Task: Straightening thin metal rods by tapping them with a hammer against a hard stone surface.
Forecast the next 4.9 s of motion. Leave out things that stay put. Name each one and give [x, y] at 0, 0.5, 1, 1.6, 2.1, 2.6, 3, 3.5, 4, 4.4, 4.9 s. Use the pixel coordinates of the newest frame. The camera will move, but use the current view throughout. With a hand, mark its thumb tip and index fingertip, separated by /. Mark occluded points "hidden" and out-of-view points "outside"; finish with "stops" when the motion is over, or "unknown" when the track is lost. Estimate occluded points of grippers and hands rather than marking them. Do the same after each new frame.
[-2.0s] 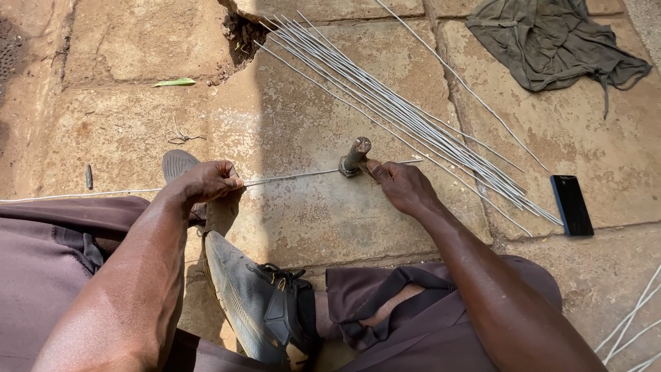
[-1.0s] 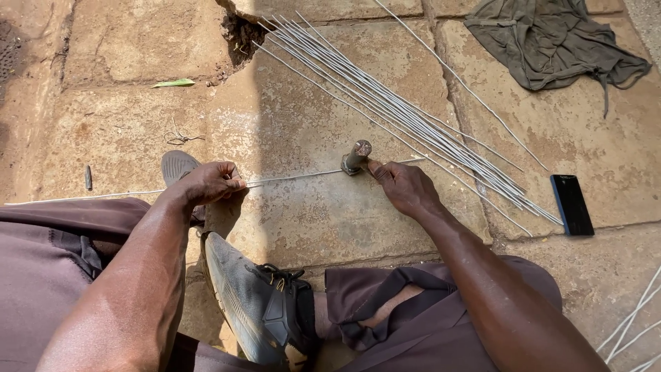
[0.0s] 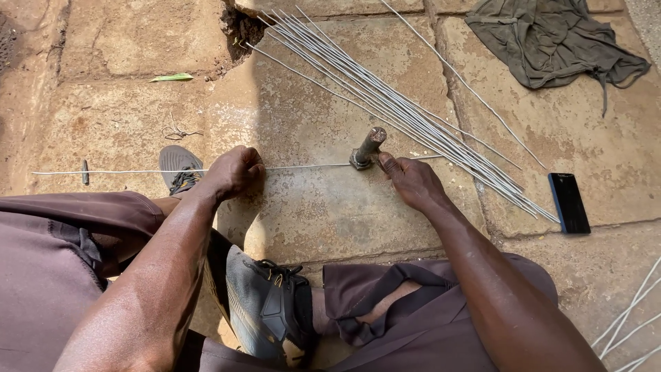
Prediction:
metal hammer: [369, 150] [370, 150] [372, 149] [369, 151] [365, 145] [347, 153] [332, 161] [339, 157] [346, 152] [366, 150] [368, 145]
thin metal rod: [240, 168] [256, 171] [258, 176] stops
left hand: [261, 171]/[259, 170] [243, 167]/[233, 167] [212, 179]/[208, 196] [199, 189]/[192, 198] [208, 185]/[198, 191] [210, 186]/[200, 192] [213, 188]/[202, 193] [212, 185]/[195, 194] [213, 186]/[198, 193] [212, 182]/[203, 189] [213, 182]/[203, 191]
right hand: [388, 154]/[391, 183] [388, 155]/[392, 183] [387, 154]/[391, 183] [389, 153]/[391, 185] [383, 148]/[383, 178] [362, 157]/[368, 184] [347, 163]/[361, 188] [356, 159]/[364, 186] [362, 158]/[370, 184] [384, 152]/[387, 184] [386, 149]/[387, 182]

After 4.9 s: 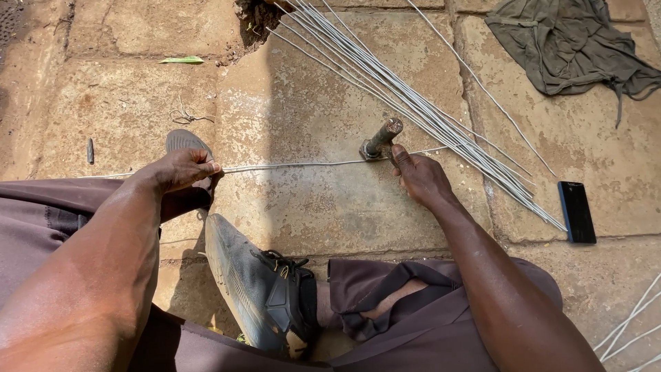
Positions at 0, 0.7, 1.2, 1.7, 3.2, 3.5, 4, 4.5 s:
metal hammer: [382, 141] [389, 134] [385, 139] [365, 144] [371, 138] [372, 138] [375, 137] [378, 138]
left hand: [221, 169]/[210, 178] [217, 169]/[205, 179] [220, 167]/[208, 176] [228, 168]/[216, 175] [237, 166]/[225, 169] stops
right hand: [401, 146]/[399, 179] [406, 142]/[402, 174] [405, 143]/[403, 175] [383, 149]/[385, 179] [388, 146]/[388, 178] [392, 146]/[390, 177] [394, 143]/[392, 173] [399, 144]/[395, 174]

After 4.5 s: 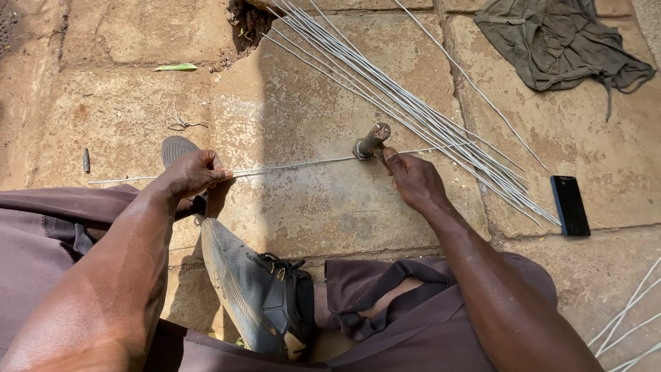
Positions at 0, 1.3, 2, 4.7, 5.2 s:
metal hammer: [373, 143] [378, 145] [372, 141] [349, 149] [344, 141]
thin metal rod: [264, 168] [310, 166] [313, 163] [302, 162] [300, 157]
left hand: [231, 176]/[221, 178] [212, 176]/[205, 191] [185, 112]/[189, 113] [155, 161]/[176, 159] [139, 159]/[169, 159]
right hand: [393, 148]/[390, 178] [396, 153]/[397, 182] [384, 146]/[396, 174] [364, 152]/[371, 178] [356, 147]/[365, 175]

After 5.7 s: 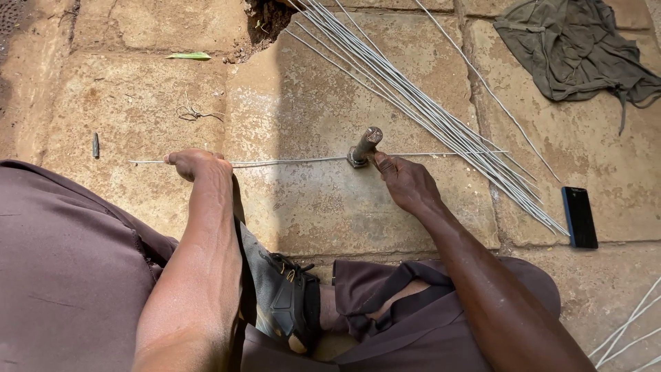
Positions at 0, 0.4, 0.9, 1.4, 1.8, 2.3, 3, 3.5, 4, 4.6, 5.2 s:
metal hammer: [366, 148] [359, 149] [345, 151] [354, 150] [366, 145] [375, 142] [382, 135] [387, 142] [405, 140] [371, 145] [352, 151]
thin metal rod: [320, 159] [324, 159] [329, 162] [336, 163] [340, 161] [344, 166] [338, 147] [340, 152] [336, 153] [345, 155] [348, 159]
left hand: [210, 154]/[177, 162] [223, 155]/[177, 159] [233, 157]/[186, 160] [193, 147]/[204, 142] [194, 146]/[203, 141] [202, 142]/[210, 138] [203, 149]/[211, 152] [202, 152]/[209, 152] [201, 153]/[208, 152] [202, 152]/[212, 150] [212, 151]/[215, 149]
right hand: [381, 152]/[385, 180] [375, 155]/[378, 181] [360, 158]/[368, 183] [369, 159]/[375, 185] [383, 152]/[384, 183] [392, 151]/[389, 183] [400, 144]/[396, 175] [401, 151]/[401, 181] [421, 148]/[418, 180] [383, 151]/[387, 177] [368, 158]/[379, 184]

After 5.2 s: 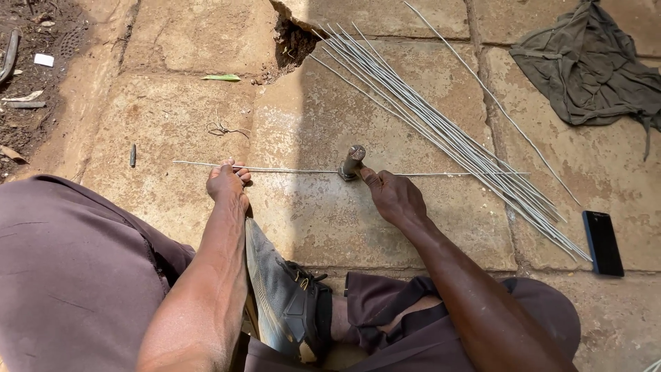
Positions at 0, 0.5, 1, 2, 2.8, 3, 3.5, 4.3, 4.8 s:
metal hammer: [353, 163] [352, 163] [377, 158] [369, 160] [362, 157] [365, 158] [367, 159] [350, 156] [361, 152]
thin metal rod: [351, 173] [351, 172] [374, 172] [375, 170] [380, 169] stops
left hand: [224, 163]/[228, 162] [227, 162]/[226, 166] [228, 163]/[233, 169] [234, 163]/[239, 172] [242, 161]/[239, 171] [233, 162]/[234, 173] [235, 167]/[235, 175] [238, 165]/[241, 173] [239, 167]/[240, 175]
right hand: [367, 170]/[379, 196] [366, 170]/[377, 196] [394, 163]/[397, 193] [379, 168]/[384, 192] [377, 165]/[381, 189] [379, 165]/[384, 190] [383, 165]/[385, 193] [362, 165]/[370, 188] [371, 161]/[377, 185]

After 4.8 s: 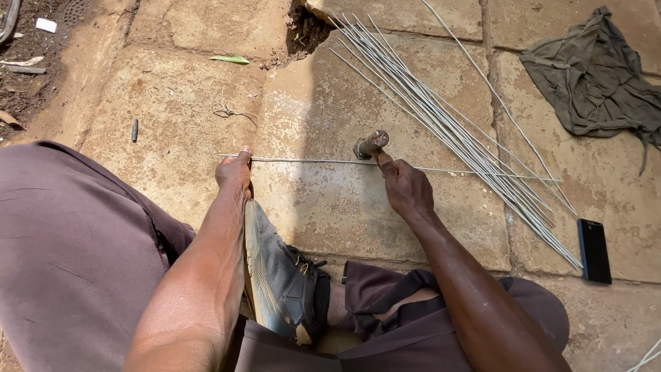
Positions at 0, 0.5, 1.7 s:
metal hammer: [372, 147] [361, 156] [361, 150]
thin metal rod: [389, 165] [395, 167] [410, 168]
left hand: [245, 152]/[245, 161] [223, 154]/[227, 160] [242, 156]/[243, 157]

